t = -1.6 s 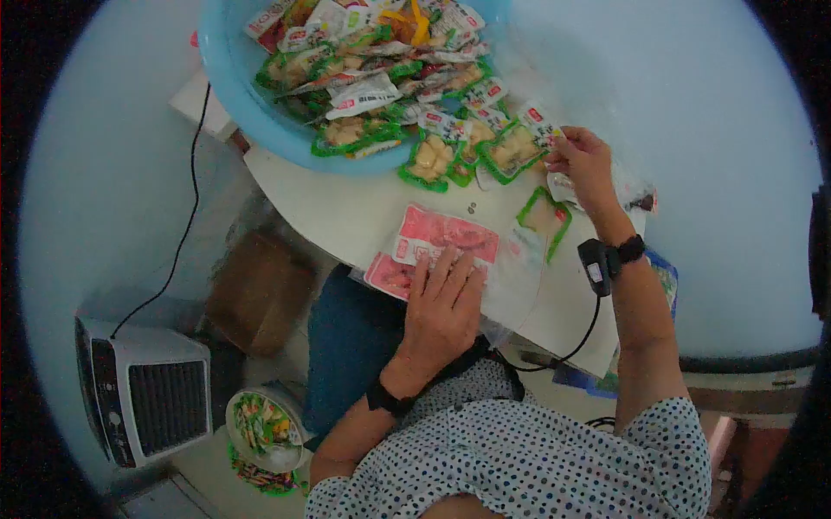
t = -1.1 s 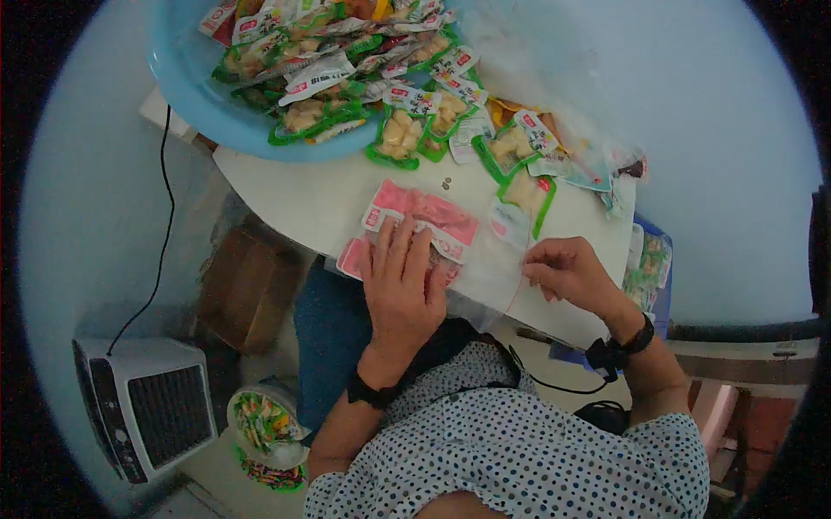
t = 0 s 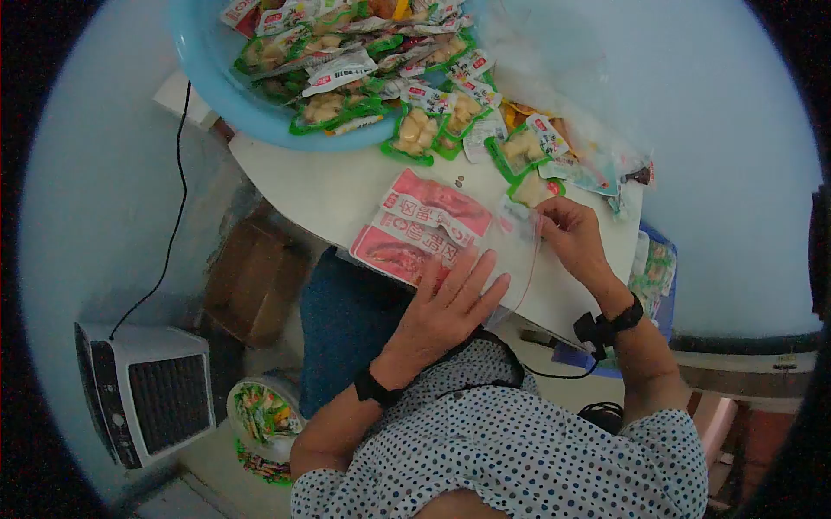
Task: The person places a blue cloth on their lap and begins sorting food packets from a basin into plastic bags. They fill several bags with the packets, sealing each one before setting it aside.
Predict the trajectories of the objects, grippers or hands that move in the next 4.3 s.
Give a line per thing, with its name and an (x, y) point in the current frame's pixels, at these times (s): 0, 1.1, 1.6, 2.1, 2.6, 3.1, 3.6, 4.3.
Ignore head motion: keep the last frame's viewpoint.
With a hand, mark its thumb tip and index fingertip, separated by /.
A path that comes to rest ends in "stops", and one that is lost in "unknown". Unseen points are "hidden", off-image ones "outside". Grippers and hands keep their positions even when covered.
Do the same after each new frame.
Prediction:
clear zip bag of pink snack packets: (432, 236) (274, 372) (271, 368) (279, 355) (292, 358) (292, 367) (280, 382) (272, 382)
left hand: (477, 303)/(501, 279) (214, 385)/(221, 362) (223, 403)/(238, 392) (275, 379)/(241, 358) (281, 375)/(268, 373) (295, 392)/(281, 387) (254, 417)/(240, 412) (239, 403)/(227, 393)
right hand: (537, 220)/(533, 213) (327, 322)/(327, 311) (310, 310)/(312, 305) (317, 316)/(318, 313) (316, 340)/(314, 332) (320, 351)/(310, 344) (323, 357)/(320, 349) (323, 352)/(321, 346)

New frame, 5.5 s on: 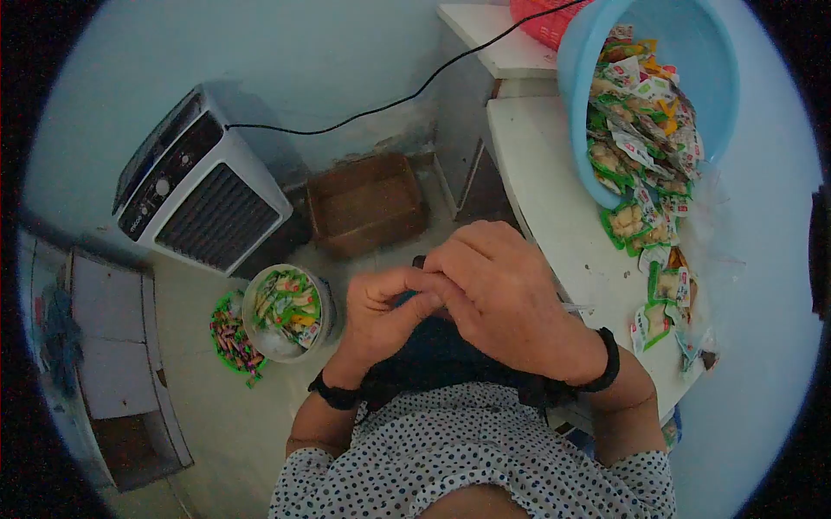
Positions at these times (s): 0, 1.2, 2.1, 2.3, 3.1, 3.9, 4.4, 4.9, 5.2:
clear zip bag of pink snack packets: (441, 309) (510, 294) (540, 294) (546, 296) (554, 306) (505, 327) (457, 347) (677, 353) (716, 429)
left hand: (441, 296)/(445, 289) (409, 299)/(418, 293) (484, 315)/(492, 302) (487, 319)/(495, 310) (493, 337)/(501, 322) (467, 294)/(461, 290) (458, 311)/(450, 317) (503, 312)/(502, 311) (517, 334)/(515, 341)
right hand: (443, 286)/(448, 276) (566, 307)/(573, 311) (558, 312)/(564, 306) (556, 315)/(565, 310) (552, 334)/(558, 317) (489, 374)/(486, 338) (477, 351)/(478, 339) (703, 358)/(699, 343) (714, 451)/(708, 440)

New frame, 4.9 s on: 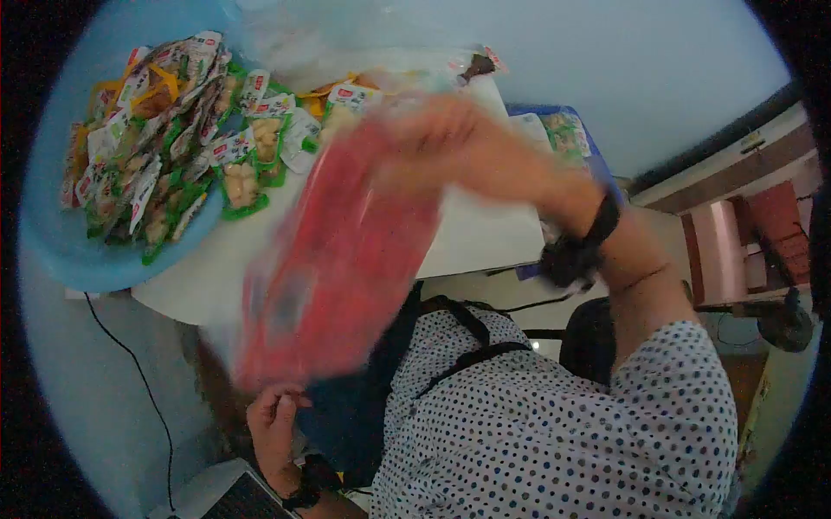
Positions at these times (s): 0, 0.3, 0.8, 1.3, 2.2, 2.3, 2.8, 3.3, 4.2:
clear zip bag of pink snack packets: (338, 259) (571, 115) (565, 209) (556, 215) (553, 274) (554, 275) (560, 297) stops
clear zip bag with red seal line: hidden hidden hidden hidden hidden hidden hidden (382, 38) (367, 25)
left hand: (289, 397)/(293, 389) (321, 376)/(331, 375) (325, 376)/(332, 375) (325, 373)/(330, 372) (326, 382)/(327, 375) (325, 383)/(326, 376) (308, 382)/(311, 374) stops
right hand: (378, 186)/(354, 182) (611, 96)/(591, 98) (596, 207)/(589, 209) (580, 218)/(578, 218) (566, 234)/(559, 227) (570, 235)/(561, 228) (569, 199)/(561, 191) (471, 64)/(480, 58) (449, 23)/(460, 19)

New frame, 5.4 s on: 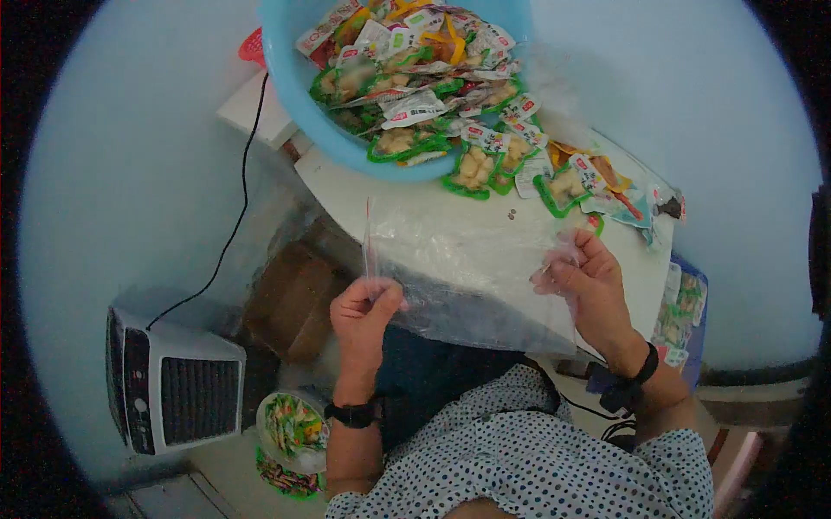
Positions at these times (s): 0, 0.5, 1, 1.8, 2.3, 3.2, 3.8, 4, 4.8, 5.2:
clear zip bag with red seal line: (467, 275) (319, 279) (441, 246) (467, 237) (468, 237) (484, 227) (475, 221) (464, 222) (470, 216) (468, 217)
left hand: (394, 293)/(396, 291) (300, 333)/(296, 337) (467, 292)/(472, 279) (535, 284)/(521, 265) (520, 275)/(520, 269) (504, 262)/(504, 259) (514, 255)/(513, 248) (507, 252)/(505, 247) stops
right hand: (556, 265)/(558, 239) (500, 260)/(492, 253) (506, 251)/(491, 265) (528, 245)/(529, 244) (527, 248)/(531, 247) (543, 239)/(550, 211) (518, 299)/(511, 283) (514, 308)/(505, 295) (546, 271)/(533, 259) (612, 179)/(615, 169)

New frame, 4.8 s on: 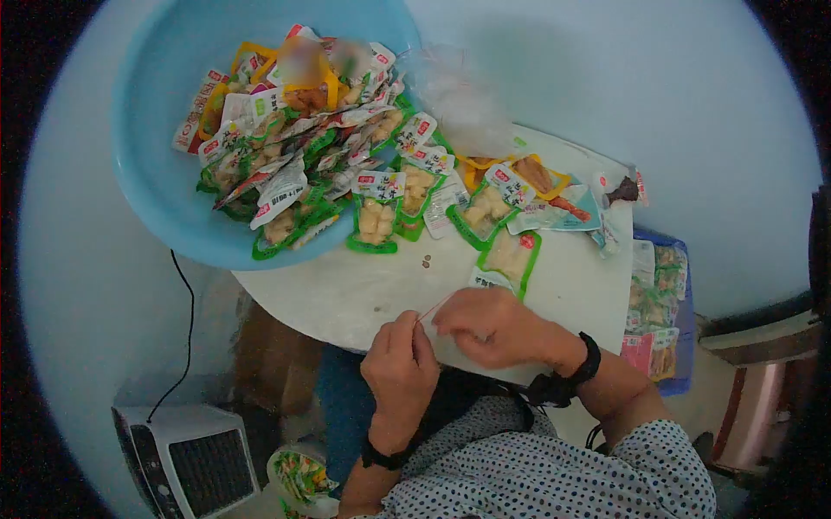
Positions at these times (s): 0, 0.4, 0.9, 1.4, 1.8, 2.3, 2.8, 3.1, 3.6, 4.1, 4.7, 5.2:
clear zip bag with red seal line: (364, 296) (362, 298) (359, 301) (362, 301) (362, 302) (360, 301) (351, 313) (354, 319) (334, 337) (311, 350) (311, 363) (313, 359)
yellow-edged chicken wing packet: (539, 176) (539, 176) (531, 173) (529, 172) (530, 169) (554, 226) (481, 313) (455, 333) (418, 318) (386, 321) (376, 314) (378, 308)
left hand: (416, 325)/(413, 316) (413, 323)/(409, 318) (412, 324)/(406, 322) (412, 324)/(406, 323) (414, 324)/(408, 322) (409, 323)/(404, 321) (409, 329)/(417, 313) (432, 336)/(431, 329) (416, 333)/(410, 345) (372, 329)/(370, 352) (361, 325)/(376, 355) (362, 324)/(385, 332)
right hand: (459, 336)/(442, 326) (539, 190)/(542, 177) (543, 187)/(560, 163) (552, 191)/(553, 160) (540, 190)/(544, 173) (565, 183)/(571, 183) (474, 272)/(480, 276) (445, 306)/(450, 304) (438, 354)/(424, 324) (427, 357)/(421, 351) (443, 324)/(405, 308) (434, 312)/(416, 280)

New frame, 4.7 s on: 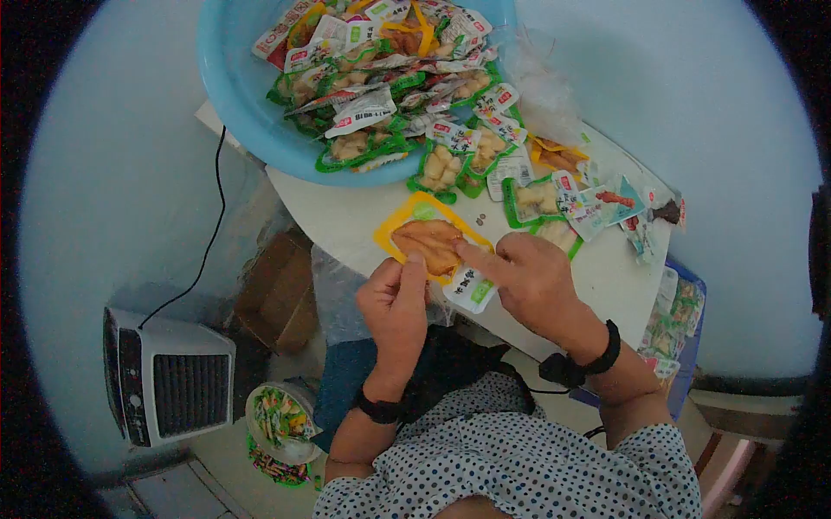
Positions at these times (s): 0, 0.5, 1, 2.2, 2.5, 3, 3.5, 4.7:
clear zip bag with red seal line: (351, 285) (355, 281) (374, 266) (410, 238) (410, 245) (408, 245) (426, 243) (415, 246)
yellow-edged chicken wing packet: (435, 248) (441, 240) (507, 211) (434, 249) (415, 253) (404, 257) stops
left hand: (415, 256)/(421, 292) (419, 255)/(436, 270) (448, 270)/(446, 266) (486, 275)/(496, 259) (487, 276)/(490, 262) (481, 271)/(481, 260) (475, 269)/(475, 261) (482, 274)/(482, 265)
right hand: (496, 275)/(467, 247) (498, 255)/(483, 224) (533, 215)/(531, 201) (484, 261)/(465, 249) (466, 272)/(455, 263) (462, 279)/(452, 276) (542, 215)/(538, 218) (574, 181)/(575, 158)

